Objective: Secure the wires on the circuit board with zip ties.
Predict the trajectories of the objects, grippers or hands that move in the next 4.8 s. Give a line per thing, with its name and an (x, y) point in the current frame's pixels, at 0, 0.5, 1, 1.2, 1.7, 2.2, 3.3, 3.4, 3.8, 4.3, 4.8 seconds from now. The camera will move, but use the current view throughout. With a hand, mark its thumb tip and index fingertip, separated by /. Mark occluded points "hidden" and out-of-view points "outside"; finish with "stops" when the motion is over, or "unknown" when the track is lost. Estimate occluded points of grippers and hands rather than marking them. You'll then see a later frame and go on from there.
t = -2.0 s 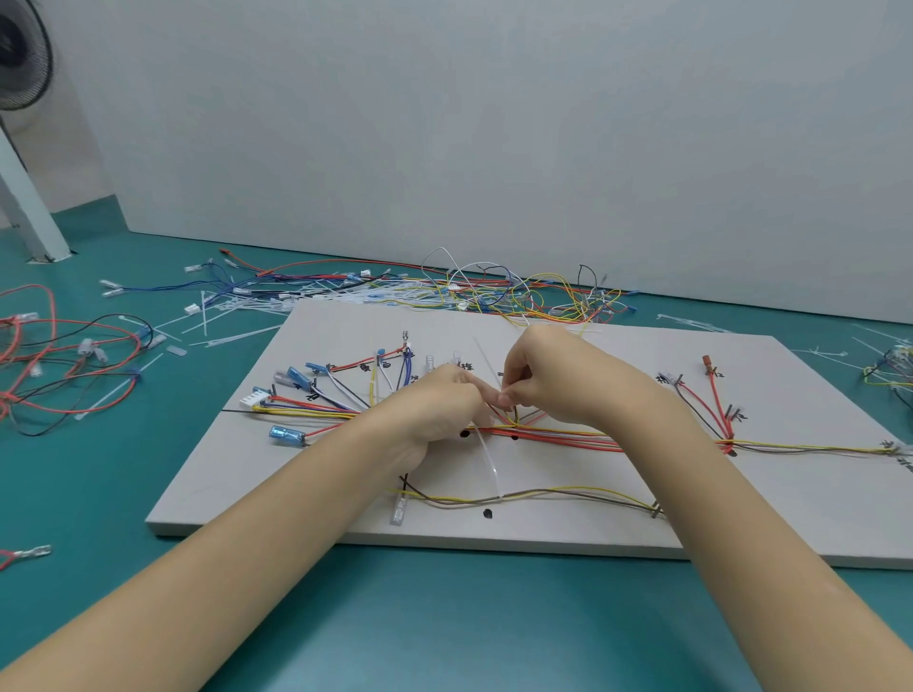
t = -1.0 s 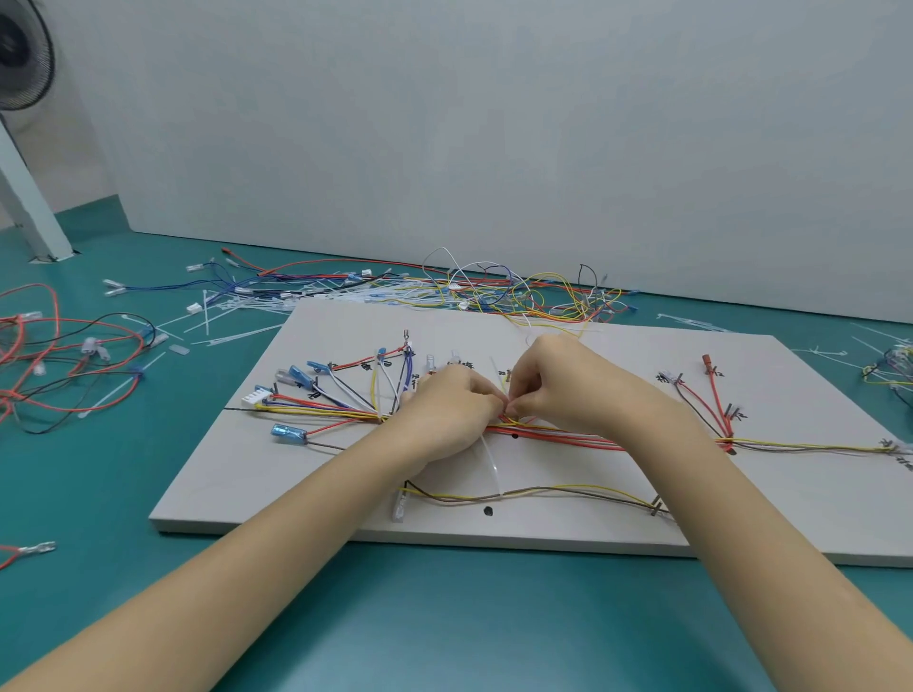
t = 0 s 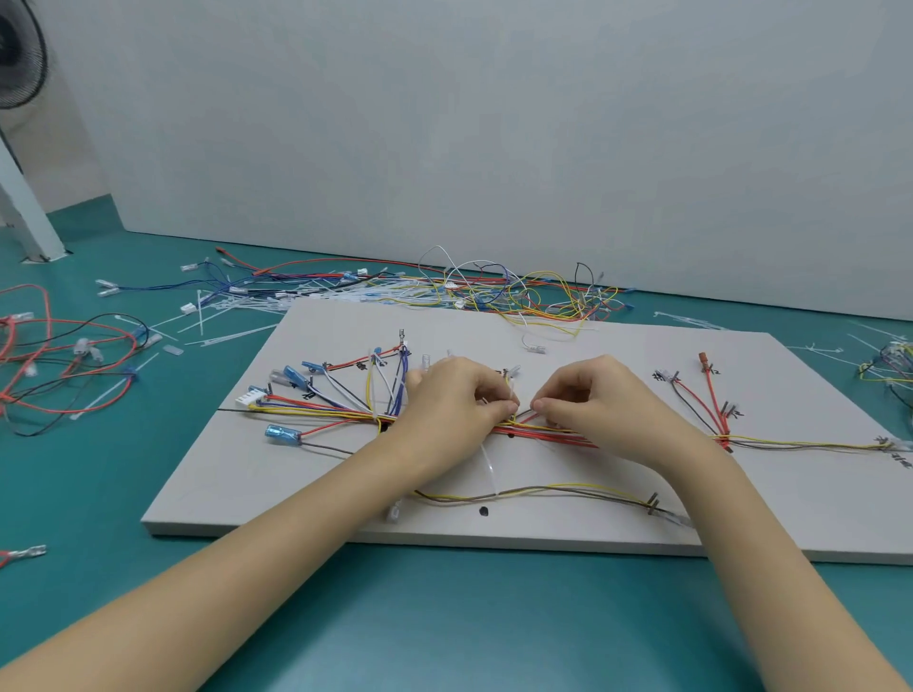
left hand: (518, 394)/(518, 403) (520, 398)/(520, 397) (517, 393)/(519, 398) (513, 399)/(508, 394) (513, 394)/(512, 396) (509, 394)/(511, 387) (511, 402)/(516, 391) stops
right hand: (536, 402)/(532, 412) (539, 449)/(556, 454) (527, 401)/(529, 406) (520, 396)/(524, 401) (522, 389)/(516, 397) (520, 405)/(519, 387) (523, 406)/(529, 381) stops

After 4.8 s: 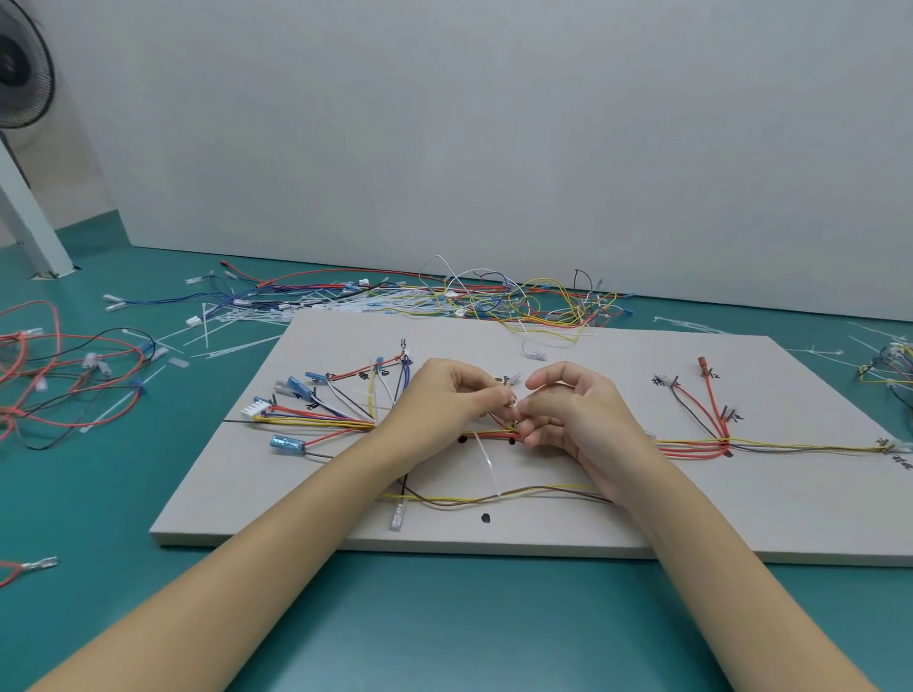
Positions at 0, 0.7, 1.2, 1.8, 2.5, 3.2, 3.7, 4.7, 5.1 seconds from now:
left hand: (508, 391)/(514, 405) (506, 395)/(506, 402) (499, 393)/(505, 405) (492, 373)/(494, 384) (515, 391)/(511, 405) (513, 390)/(509, 401) (503, 383)/(499, 393) (522, 419)/(509, 423) (536, 426)/(512, 419)
right hand: (520, 410)/(527, 389) (515, 405)/(513, 390) (501, 405)/(502, 404) (515, 419)/(517, 424) (508, 413)/(506, 419) (512, 413)/(510, 414) (510, 423)/(517, 426) (565, 396)/(548, 401) (542, 390)/(530, 393)

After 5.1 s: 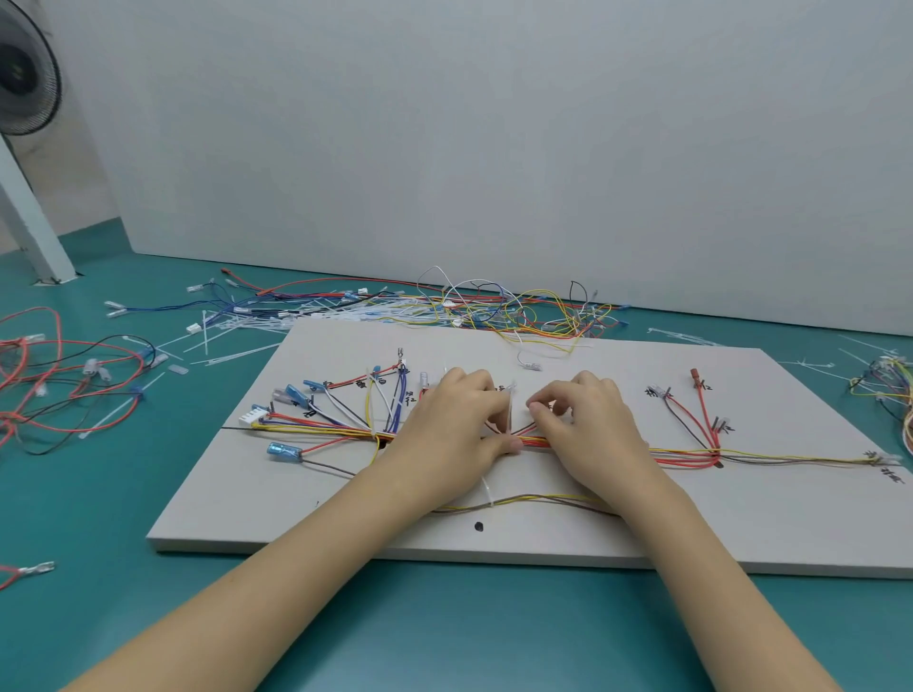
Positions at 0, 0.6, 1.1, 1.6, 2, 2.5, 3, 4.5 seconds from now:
white board with wire harness: (505, 449) (505, 449) (505, 449) (485, 463) (453, 475) stops
white zip tie: (508, 411) (506, 410) (503, 404) (485, 413) (453, 419) (452, 428) stops
left hand: (530, 436)/(506, 429) (530, 434)/(505, 430) (526, 432)/(499, 426) (510, 446)/(483, 438) (474, 468)/(449, 457) (394, 306)/(407, 309) (379, 325)/(371, 344) (492, 376)/(501, 373)
right hand: (536, 400)/(525, 403) (533, 398)/(513, 400) (510, 383)/(499, 366) (487, 394)/(480, 376) (470, 404)/(454, 394) (487, 401)/(463, 400) (488, 402)/(464, 401) (544, 372)/(529, 383)

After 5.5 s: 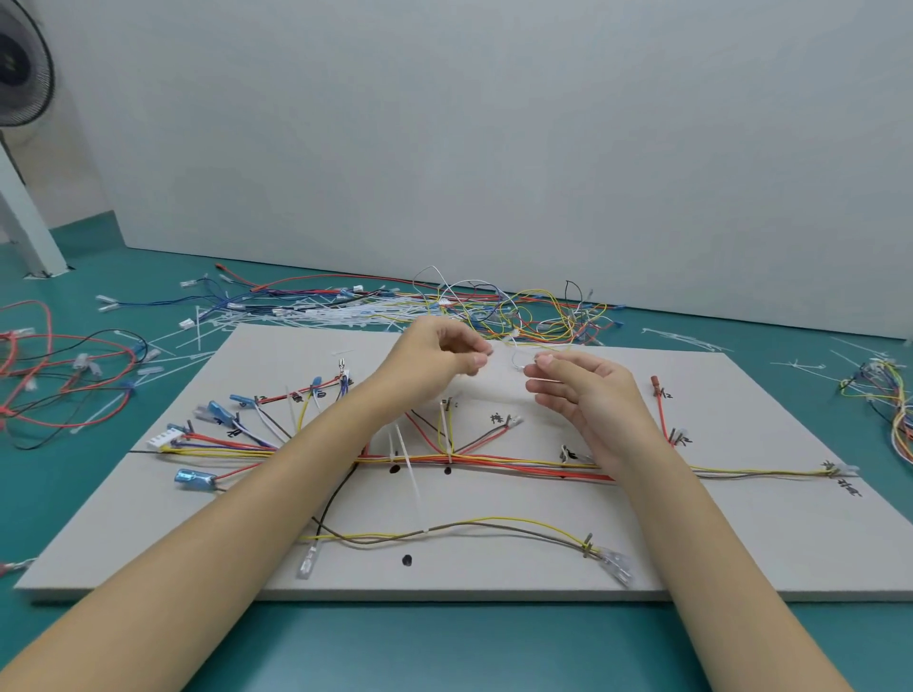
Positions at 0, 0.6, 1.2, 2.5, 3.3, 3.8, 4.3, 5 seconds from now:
white board with wire harness: (448, 469) (448, 469) (448, 469) (448, 469) (438, 454) (421, 460) (418, 449) (415, 449)
white zip tie: (445, 427) (445, 427) (445, 427) (440, 428) (430, 415) (410, 419) (413, 410) (412, 411)
white zip tie: (522, 347) (553, 340) (574, 386) (514, 411) hidden hidden hidden hidden
white zip tie: (478, 357) (447, 364) (451, 374) stops
left hand: (479, 362)/(486, 355) (439, 345)/(445, 349) (444, 353)/(456, 349) (469, 460)/(452, 454) (450, 436)/(442, 444) (430, 442)/(425, 449) (432, 435)/(424, 439) (465, 441)/(462, 432)
right hand: (539, 359)/(532, 359) (565, 338)/(559, 337) (565, 356)/(563, 355) (498, 414)/(509, 422) (491, 398)/(503, 409) (480, 402)/(494, 413) (475, 396)/(488, 408) (594, 377)/(588, 389)

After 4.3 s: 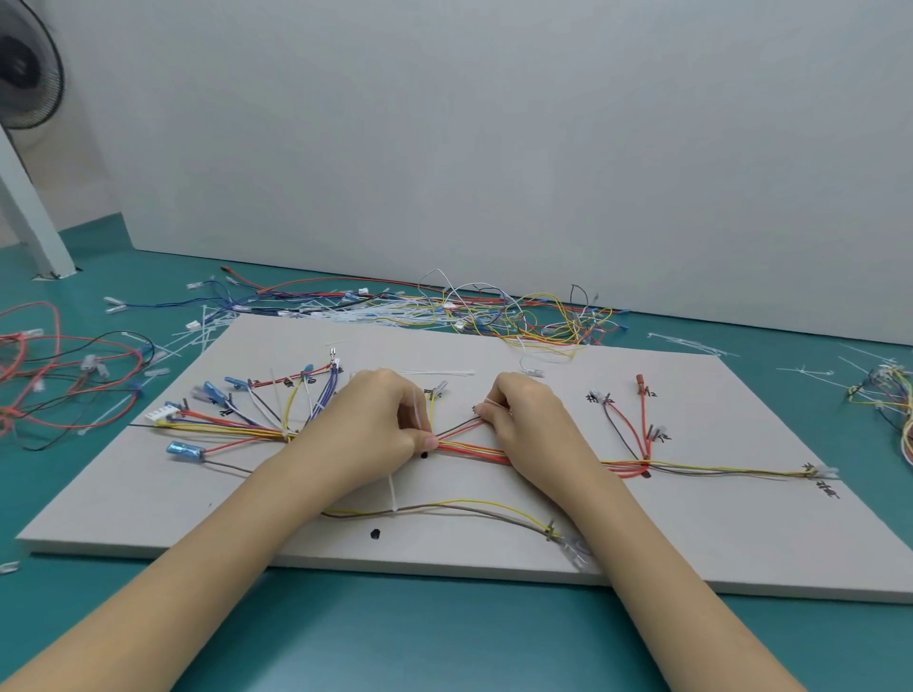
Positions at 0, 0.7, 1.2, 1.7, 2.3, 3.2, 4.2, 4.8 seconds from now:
white zip tie: hidden hidden hidden hidden (618, 345) (525, 383) (542, 351) (526, 434)
left hand: (437, 439)/(428, 443) (471, 446)/(467, 437) (435, 428)/(438, 435) (428, 427)/(435, 437) (517, 423)/(528, 393) (524, 412)/(540, 426) (506, 459)/(502, 453) (508, 450)/(516, 435)
right hand: (480, 401)/(493, 412) (599, 382)/(594, 394) (599, 385)/(604, 396) (602, 386)/(607, 398) (612, 338)/(580, 357) (535, 342)/(516, 343) (566, 353)/(560, 356) (517, 400)/(512, 410)

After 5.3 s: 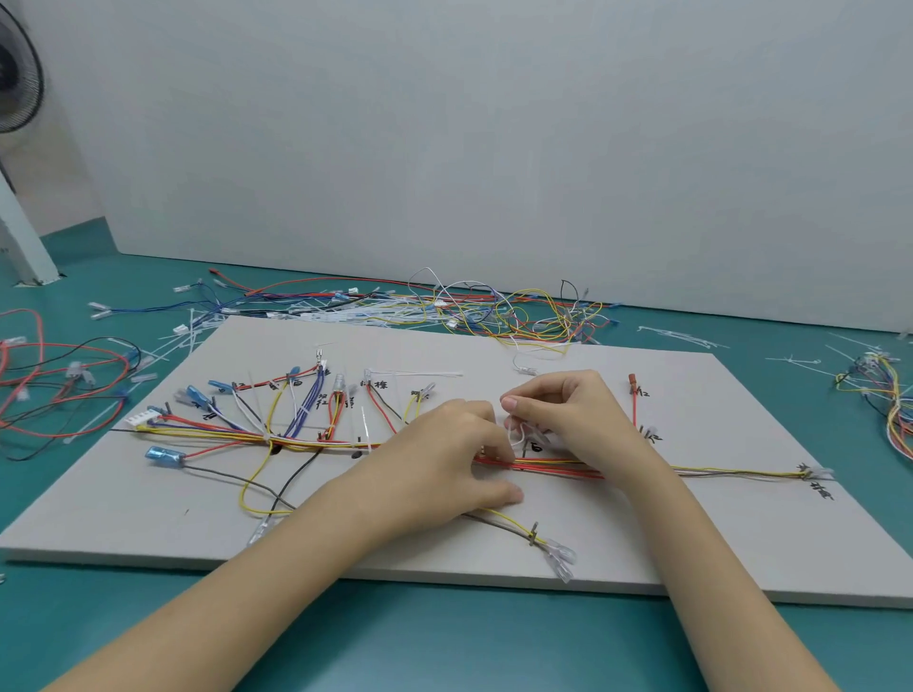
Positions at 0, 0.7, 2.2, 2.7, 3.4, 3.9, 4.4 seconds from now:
left hand: (526, 485)/(519, 457) (536, 495)/(520, 462) (507, 403)/(515, 427) (511, 442)/(522, 424) (503, 428)/(496, 419) stops
right hand: (502, 402)/(502, 405) (502, 403)/(499, 407) (504, 409)/(504, 423) (511, 402)/(509, 425) (506, 400)/(510, 421) (502, 403)/(498, 423) (500, 406)/(500, 428)

